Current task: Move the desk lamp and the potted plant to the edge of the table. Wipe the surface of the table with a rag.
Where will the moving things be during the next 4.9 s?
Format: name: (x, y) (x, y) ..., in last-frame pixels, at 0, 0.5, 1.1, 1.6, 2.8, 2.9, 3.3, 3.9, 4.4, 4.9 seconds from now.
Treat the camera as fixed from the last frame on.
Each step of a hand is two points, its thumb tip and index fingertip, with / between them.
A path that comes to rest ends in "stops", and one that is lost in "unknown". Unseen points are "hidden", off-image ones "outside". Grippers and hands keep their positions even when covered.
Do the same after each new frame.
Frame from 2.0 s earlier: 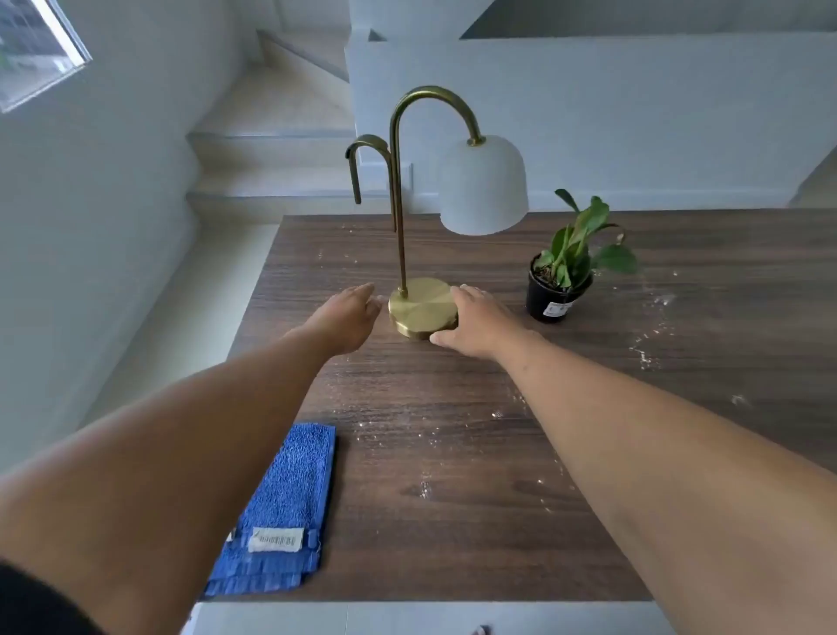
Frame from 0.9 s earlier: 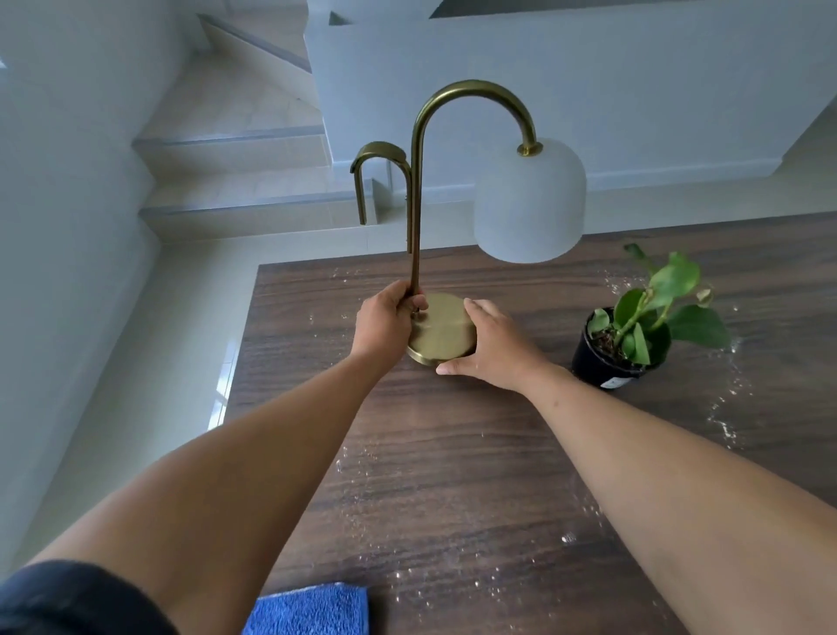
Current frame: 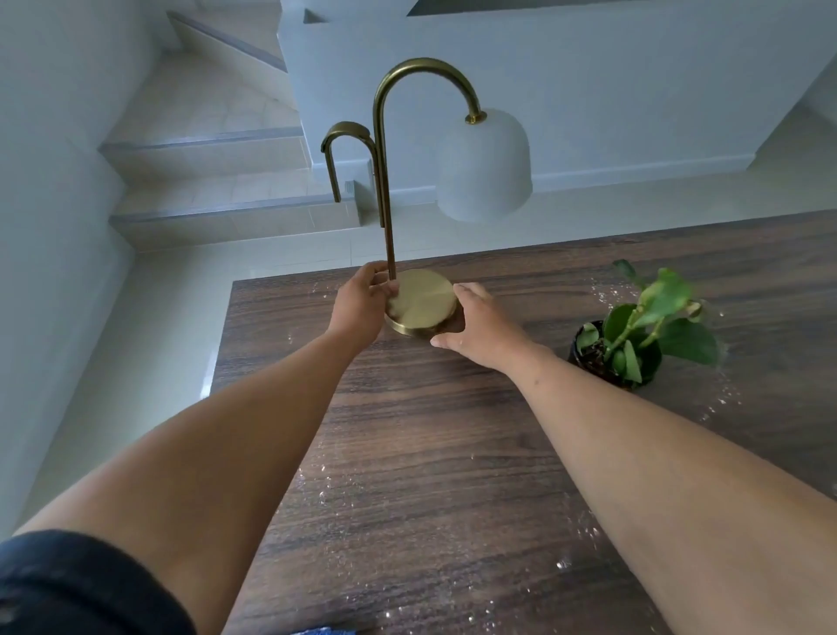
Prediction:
green plant in black pot: (628, 340) (628, 340) (612, 340) (537, 250) stops
blue folded rag: (324, 631) (324, 631) (324, 631) (324, 631) (324, 631) (324, 631) (321, 633) (382, 607) (364, 434) (363, 438)
left hand: (391, 281)/(390, 268) (451, 343)/(445, 340) (583, 398)/(571, 353) (529, 295)/(512, 267) (283, 550)/(284, 516) (251, 607)/(255, 577) outside (245, 593)/(248, 538) (252, 513)/(239, 463) (354, 452)/(331, 408)
right hand: (432, 336)/(455, 283) (530, 407)/(536, 373) (594, 394)/(615, 363) (530, 289)/(543, 265) (403, 570)/(411, 522) (362, 627)/(377, 587) outside outside/(340, 610) (302, 470)/(337, 411) (426, 440)/(439, 400)

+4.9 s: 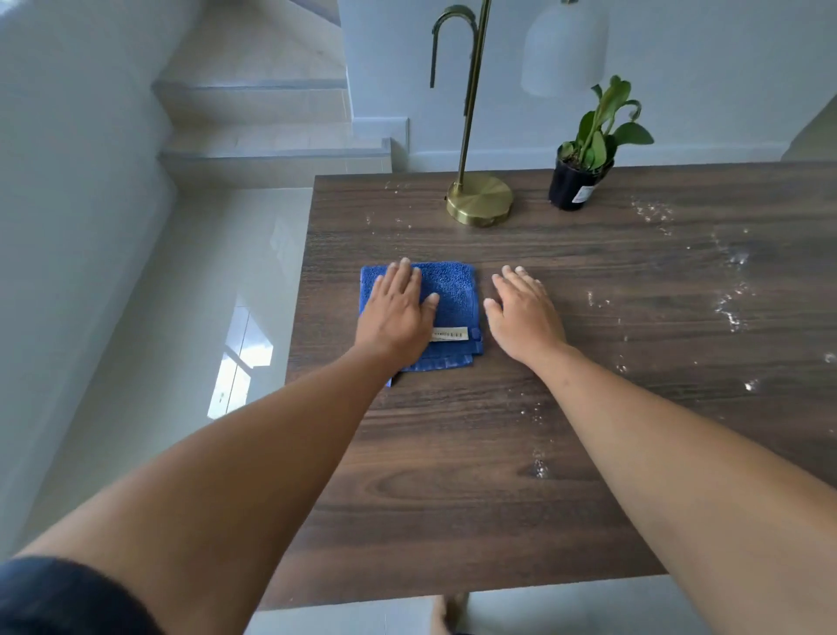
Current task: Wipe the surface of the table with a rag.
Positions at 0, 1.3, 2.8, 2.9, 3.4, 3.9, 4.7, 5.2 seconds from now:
blue folded rag: (421, 316) (401, 196) (398, 266) (373, 273) (367, 276) (393, 301) (332, 378) (329, 469)
left hand: (433, 293)/(410, 265) (422, 181)/(421, 163) (423, 240)/(409, 214) (398, 246)/(384, 221) (391, 248)/(377, 223) (425, 281)/(407, 252) (359, 364)/(335, 327) (360, 463)/(333, 411)
right hand: (488, 296)/(498, 271) (492, 258)/(504, 236) (489, 263)/(505, 238) (489, 262)/(505, 238) (489, 263)/(505, 238) (489, 263)/(503, 240) (439, 330)/(462, 297) (443, 331)/(462, 300)

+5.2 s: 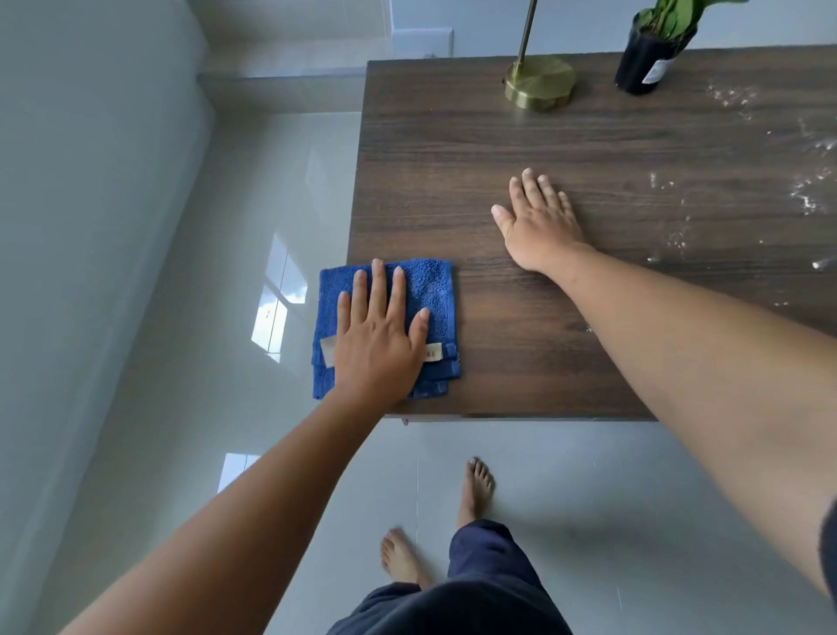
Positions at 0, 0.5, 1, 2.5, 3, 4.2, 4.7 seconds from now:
blue folded rag: (386, 329) (382, 277) (410, 161) (449, 80) (444, 177) (441, 87) (478, 152)
left hand: (420, 310)/(394, 268) (408, 255)/(379, 219) (443, 141)/(414, 117) (470, 64)/(462, 48) (472, 160)/(455, 134) (391, 131)/(385, 109) (385, 133)/(382, 111)
right hand: (498, 205)/(518, 180) (496, 205)/(516, 178) (527, 144)/(555, 125) (529, 147)/(556, 123) (527, 147)/(555, 125) (430, 69)/(446, 52) (476, 138)/(486, 111)

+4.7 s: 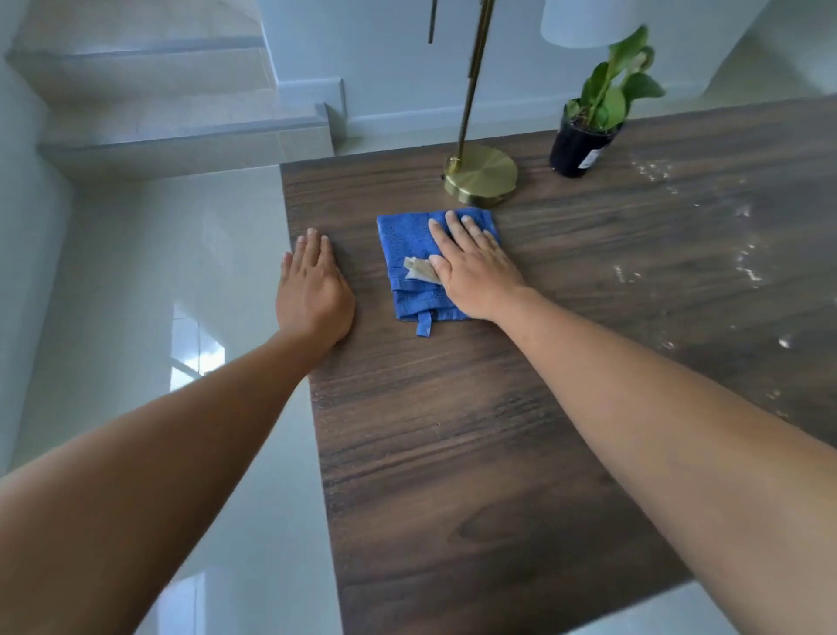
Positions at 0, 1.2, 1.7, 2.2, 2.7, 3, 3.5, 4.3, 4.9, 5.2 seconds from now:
blue folded rag: (438, 264) (547, 420) (610, 458) (599, 356) (557, 243) (597, 241) (587, 247) (649, 263) (721, 411) (745, 365)
left hand: (327, 262)/(316, 232) (447, 322)/(436, 288) (467, 347)/(446, 309) (468, 341)/(449, 307) (490, 264)/(467, 232) (491, 265)/(468, 233) (491, 266)/(467, 233) (492, 266)/(466, 234) (586, 291)/(560, 258) (625, 309)/(599, 272)
right hand: (435, 254)/(437, 219) (552, 437)/(539, 384) (576, 465)/(579, 403) (559, 362)/(566, 307) (523, 234)/(539, 204) (568, 225)/(589, 205) (555, 235)/(572, 208) (613, 250)/(630, 222) (680, 410)/(693, 354) (706, 361)/(722, 315)

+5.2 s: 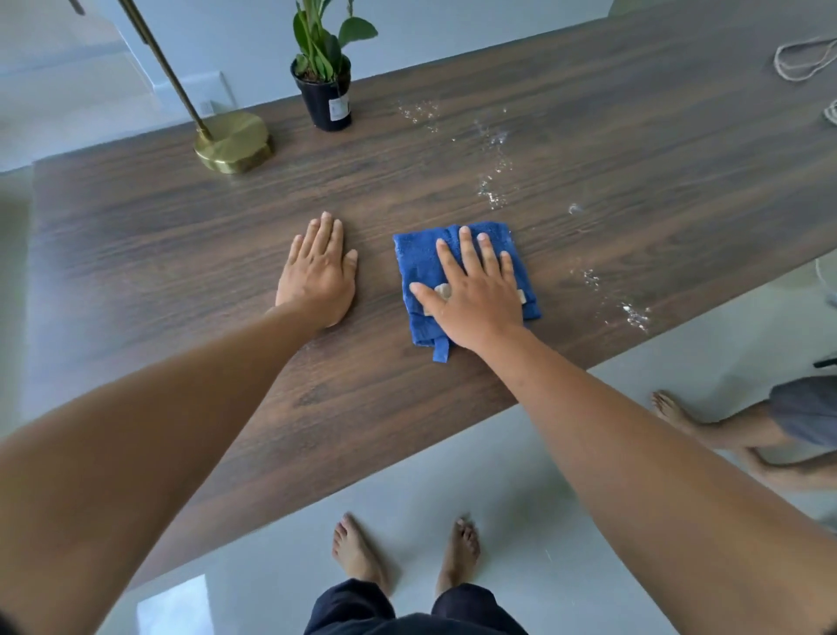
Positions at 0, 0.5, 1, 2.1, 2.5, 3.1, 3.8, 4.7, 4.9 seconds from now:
blue folded rag: (464, 283) (517, 300) (458, 269) (407, 223) (336, 224) (317, 279) (341, 301) (393, 322) (480, 353)
left hand: (350, 249)/(333, 219) (352, 250)/(334, 221) (304, 217)/(280, 197) (299, 220)/(277, 196) (171, 251)/(156, 225) (167, 257)/(152, 230) (166, 257)/(151, 230) (280, 250)/(267, 217) (352, 250)/(339, 216)
right hand: (418, 284)/(446, 240) (468, 297)/(496, 251) (409, 268)/(434, 226) (364, 226)/(390, 193) (276, 227)/(309, 192) (254, 296)/(289, 244) (288, 315)/(319, 260) (335, 320)/(375, 275) (422, 343)/(468, 299)

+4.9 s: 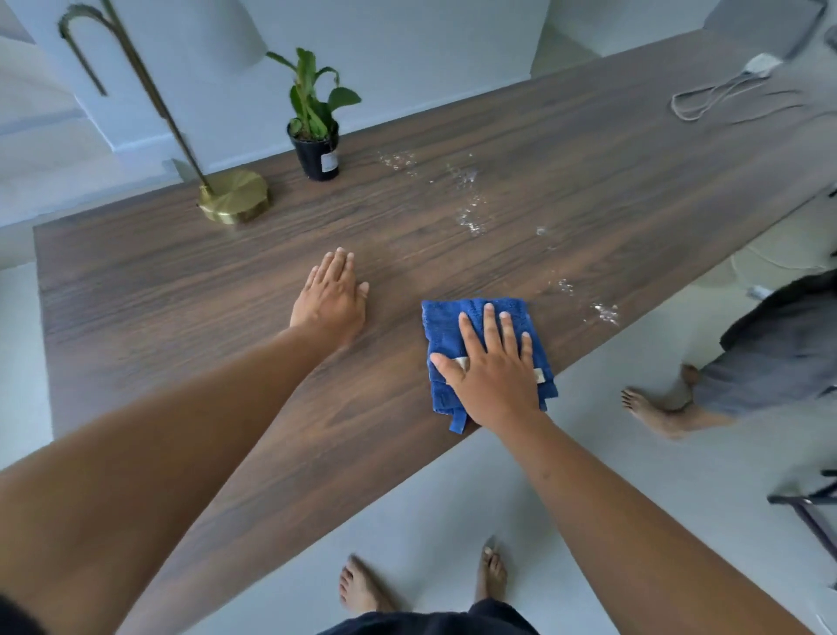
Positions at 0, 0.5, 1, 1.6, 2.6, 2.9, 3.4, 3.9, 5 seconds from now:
blue folded rag: (487, 356) (580, 346) (555, 284) (532, 248) (565, 234) (533, 203) (477, 154) (555, 204) (442, 173)
left hand: (362, 280)/(345, 252) (454, 285)/(424, 262) (451, 288)/(422, 262) (406, 230)/(371, 214) (402, 223)/(370, 207) (403, 211)/(375, 193) stops
right hand: (438, 353)/(468, 312) (537, 344)/(576, 310) (510, 281)/(528, 243) (490, 247)/(504, 213) (533, 238)/(536, 206) (501, 206)/(504, 178) (451, 158)/(449, 137) (528, 210)/(525, 181) (412, 179)/(409, 155)

